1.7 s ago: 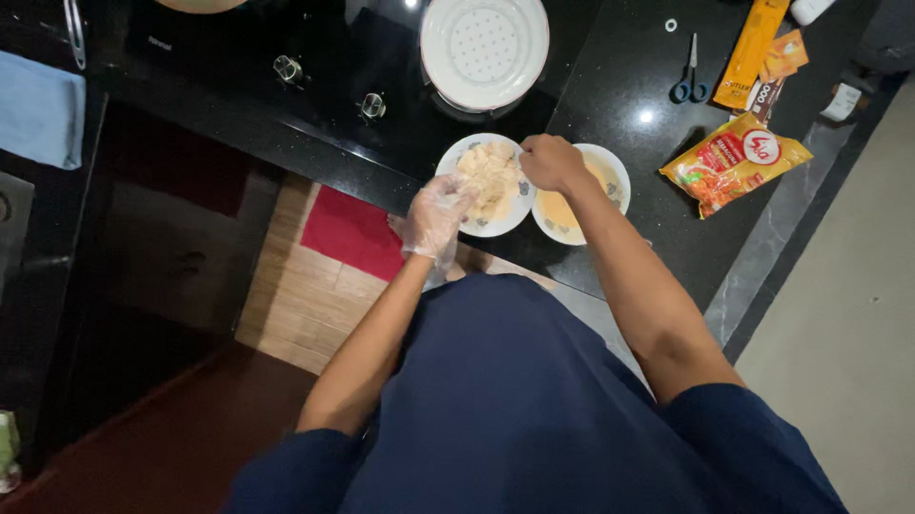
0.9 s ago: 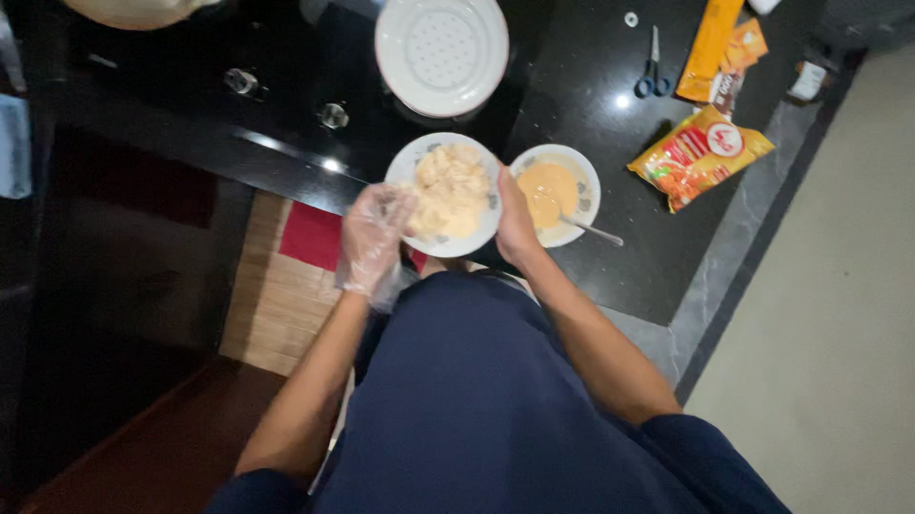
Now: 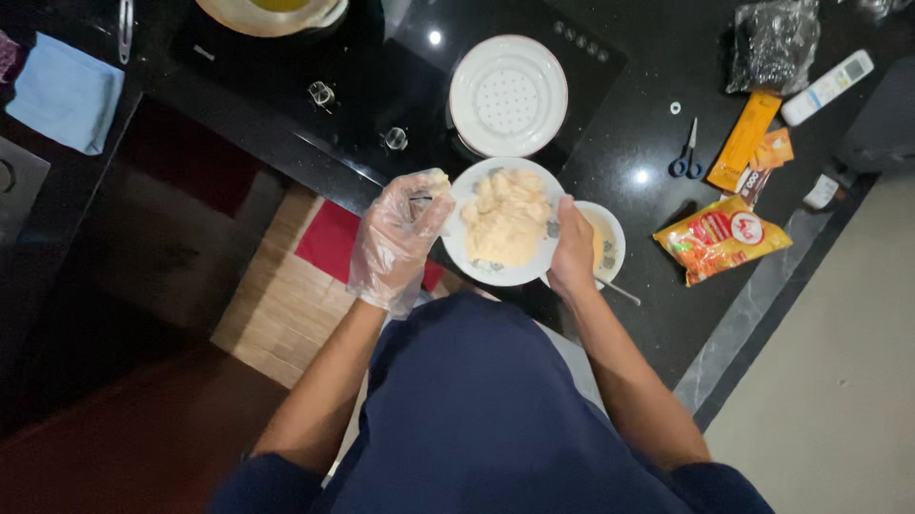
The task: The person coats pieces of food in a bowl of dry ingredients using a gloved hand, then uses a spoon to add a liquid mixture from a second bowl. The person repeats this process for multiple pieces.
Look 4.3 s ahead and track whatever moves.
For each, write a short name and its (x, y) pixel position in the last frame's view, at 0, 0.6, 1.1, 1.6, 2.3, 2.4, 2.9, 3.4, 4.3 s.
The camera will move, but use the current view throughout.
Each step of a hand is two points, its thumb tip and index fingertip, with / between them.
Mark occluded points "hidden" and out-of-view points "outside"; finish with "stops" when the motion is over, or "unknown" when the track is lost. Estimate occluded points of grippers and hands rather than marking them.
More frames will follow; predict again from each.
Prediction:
white patterned bowl of floured food pieces: (505, 220) (472, 215) (459, 208) (465, 207) (469, 204) (466, 202) (469, 204) stops
left hand: (448, 199)/(438, 175) (461, 191)/(445, 171) (496, 189)/(457, 163) (458, 213)/(437, 177) (487, 197)/(463, 174) (495, 181)/(470, 163) (473, 188)/(451, 172) (494, 212)/(464, 180) (489, 188)/(477, 176)
right hand: (563, 194)/(536, 199) (528, 182)/(503, 189) (516, 182)/(490, 182) (520, 178)/(495, 179) (530, 180)/(502, 179) (526, 182)/(501, 177) (523, 182)/(504, 176) (532, 178)/(504, 183) (533, 173)/(508, 178)

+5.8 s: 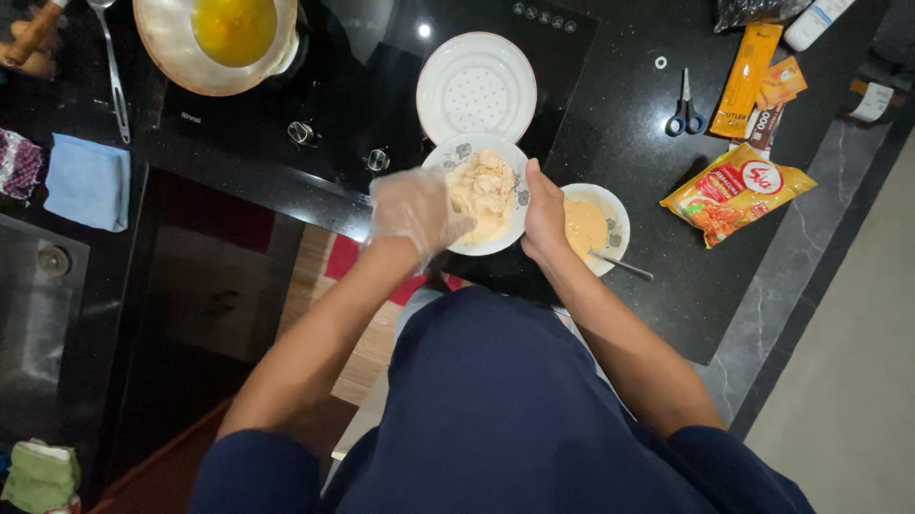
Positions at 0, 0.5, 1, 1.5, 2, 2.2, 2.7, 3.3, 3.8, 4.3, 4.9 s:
white patterned bowl of floured food pieces: (478, 194) (470, 191) (468, 189) (468, 189) (465, 197) (464, 197) (463, 192) (462, 194) (460, 201) (464, 193) (400, 195)
left hand: (480, 217)/(443, 196) (472, 213)/(467, 214) (473, 167)/(465, 164) (486, 218)/(467, 163) (460, 199)/(451, 185) (478, 198)/(461, 174) (469, 195)/(458, 186) (444, 202)/(440, 198) (461, 195)/(448, 180) (457, 202)/(447, 172) (358, 186)/(363, 172)
right hand: (534, 164)/(506, 168) (530, 167)/(503, 170) (528, 169)/(502, 174) (528, 164)/(502, 168) (525, 169)/(499, 174) (526, 168)/(499, 173) (524, 162)/(496, 166) (520, 162)/(493, 168) (518, 166)/(492, 171) (525, 165)/(497, 169) (451, 177)/(436, 179)

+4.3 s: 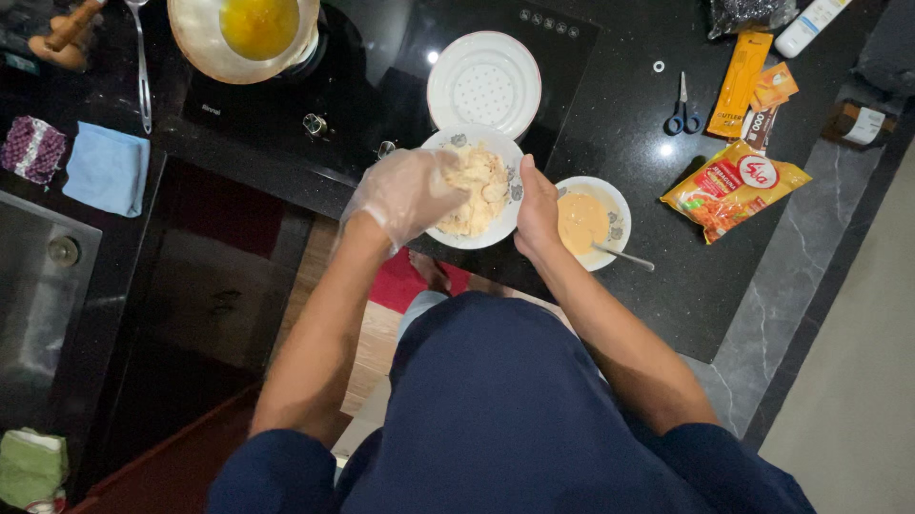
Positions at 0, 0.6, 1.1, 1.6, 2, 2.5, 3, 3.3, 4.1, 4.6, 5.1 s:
white patterned bowl of floured food pieces: (469, 187) (404, 191) (367, 173) (372, 173) (353, 171) (343, 163) (457, 198) (482, 203) (477, 191) stops
left hand: (463, 191)/(453, 163) (367, 176)/(372, 164) (331, 162)/(334, 151) (365, 174)/(371, 172) (343, 162)/(351, 161) (334, 160)/(340, 164) (456, 214)/(452, 218) (485, 207)/(481, 214) (474, 195)/(464, 200) (459, 195)/(453, 199) (472, 188)/(469, 187)
right hand: (528, 161)/(501, 166) (456, 175)/(442, 178) (423, 158)/(412, 160) (439, 168)/(426, 163) (420, 162)/(405, 163) (409, 152)/(395, 153) (511, 194)/(495, 199) (531, 201)/(516, 207) (535, 211)/(538, 202) (449, 256)/(469, 253) (453, 252)/(464, 252)

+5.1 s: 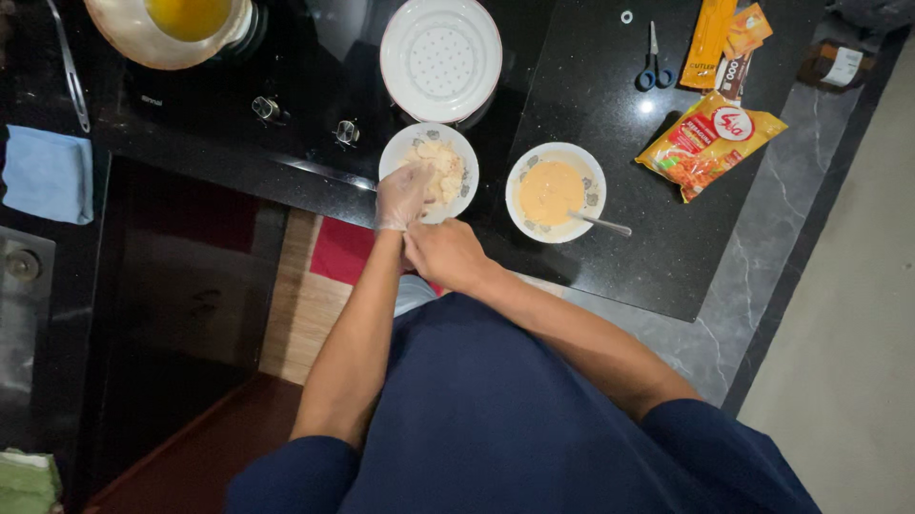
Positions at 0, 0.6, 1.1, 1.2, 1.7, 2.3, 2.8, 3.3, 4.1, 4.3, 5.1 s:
left hand: (427, 170)/(425, 168) (421, 187)/(415, 181) (415, 182)/(412, 178) (420, 182)/(414, 178) (419, 180)/(417, 177) (419, 186)/(417, 177) (419, 181)/(413, 192) (420, 183)/(417, 194) (416, 188)/(412, 176) (416, 186)/(411, 181) (405, 170)/(401, 149)
right hand: (405, 241)/(418, 240) (411, 248)/(424, 253) (414, 244)/(426, 254) (414, 245)/(427, 254) (411, 248)/(426, 253) (412, 250)/(424, 256) (413, 253)/(423, 258) (409, 257)/(421, 258) (407, 257)/(420, 258) (408, 257)/(419, 257) (399, 274)/(409, 273)

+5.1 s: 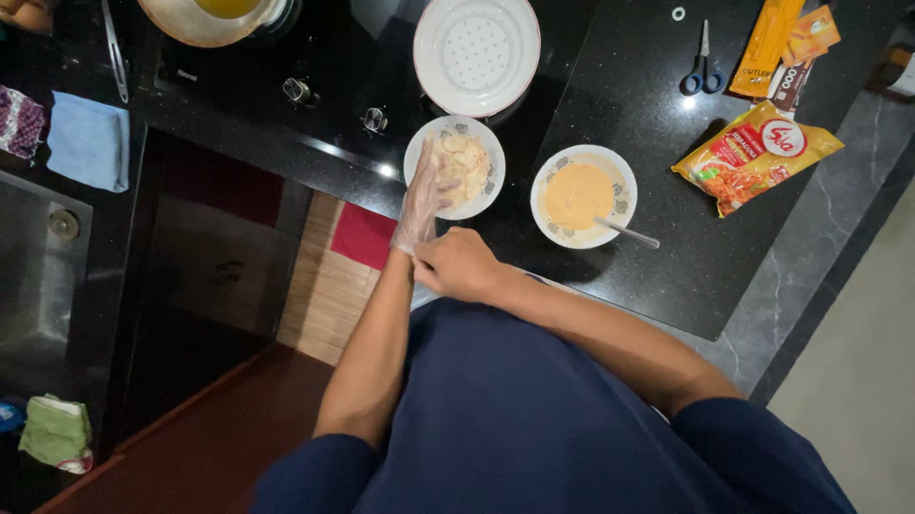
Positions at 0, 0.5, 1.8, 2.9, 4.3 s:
left hand: (429, 158)/(427, 136) (428, 160)/(445, 155) (407, 144)/(417, 143) (438, 150)/(436, 154) (461, 143)/(457, 142)
right hand: (415, 264)/(426, 264) (415, 267)/(429, 269) (504, 256)/(509, 255) (508, 252)/(510, 250) (502, 261)/(504, 257)

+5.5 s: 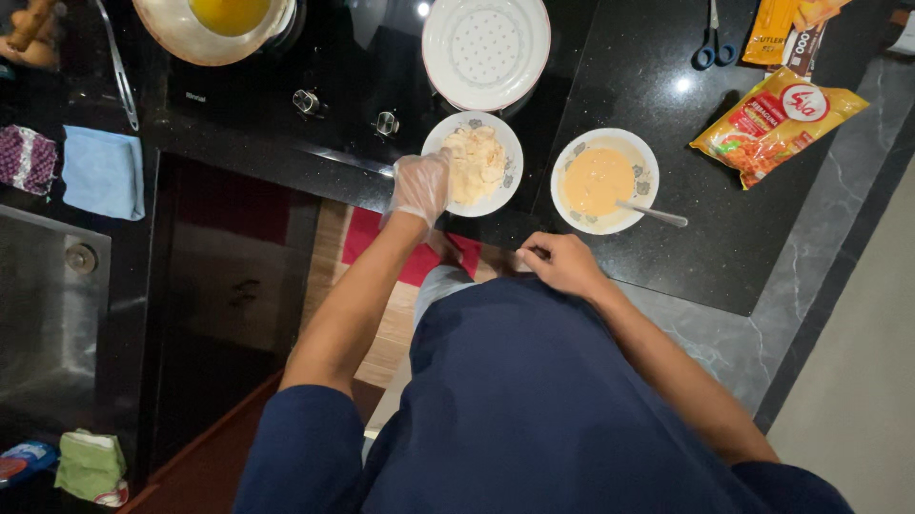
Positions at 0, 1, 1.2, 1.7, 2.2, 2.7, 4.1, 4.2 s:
metal spoon: (650, 213) (650, 213) (650, 213) (650, 213) (650, 213) (644, 207) (627, 197) (622, 199)
left hand: (441, 163)/(441, 161) (462, 166)/(466, 162) (459, 169)/(464, 161) (468, 156)/(469, 144) (450, 149)/(445, 131) (436, 153)/(431, 148) (473, 176)/(453, 156) (473, 177)/(452, 157)
right hand: (522, 253)/(523, 251) (525, 250)/(527, 248) (526, 251)/(528, 249) (529, 251)/(532, 250) (529, 249)/(533, 248) (659, 200)/(680, 199) (639, 187)/(645, 196) (636, 187)/(642, 192)

